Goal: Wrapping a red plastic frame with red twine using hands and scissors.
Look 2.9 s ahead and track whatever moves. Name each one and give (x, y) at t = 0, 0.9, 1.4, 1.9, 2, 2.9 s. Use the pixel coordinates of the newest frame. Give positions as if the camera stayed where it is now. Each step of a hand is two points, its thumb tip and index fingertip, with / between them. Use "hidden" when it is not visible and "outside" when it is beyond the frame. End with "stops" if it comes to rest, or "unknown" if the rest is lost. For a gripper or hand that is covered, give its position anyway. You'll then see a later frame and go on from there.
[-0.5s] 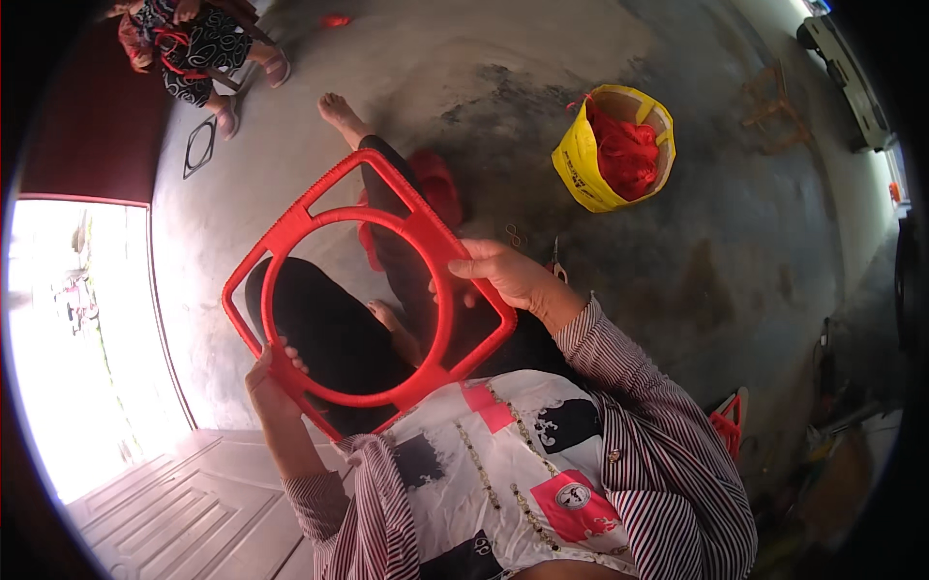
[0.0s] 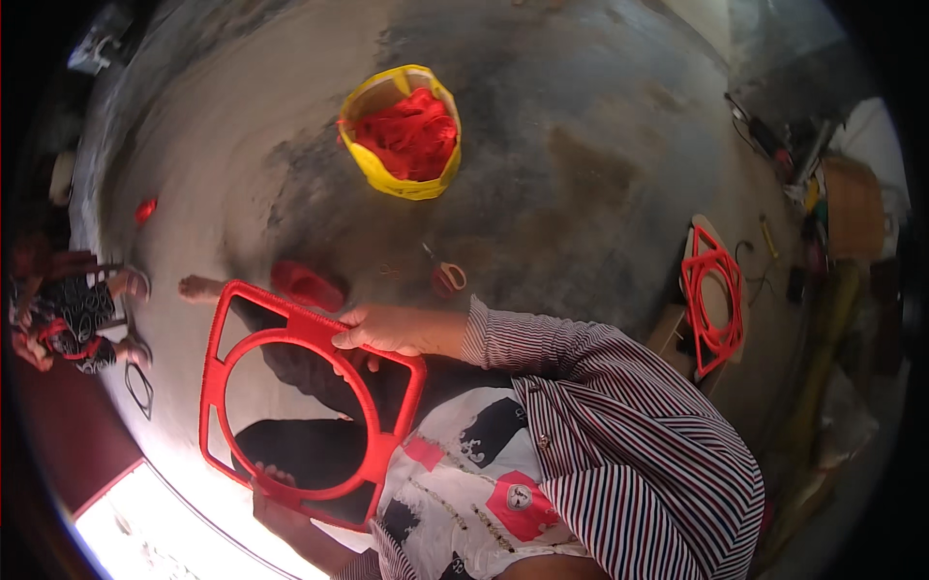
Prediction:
red twine-wrapped plastic frame: (305, 406) (707, 290) (695, 301) (695, 301) (695, 301) hidden
left hand: (245, 476)/(255, 463) (215, 410)/(223, 400) (218, 456)/(221, 443) (241, 497)/(236, 489) (244, 499)/(240, 493) (248, 501)/(243, 496)
right hand: (334, 344)/(329, 352) (696, 303)/(700, 299) (640, 223)/(636, 220) (473, 206)/(471, 210) (459, 220)/(459, 223) (458, 223)/(458, 228)

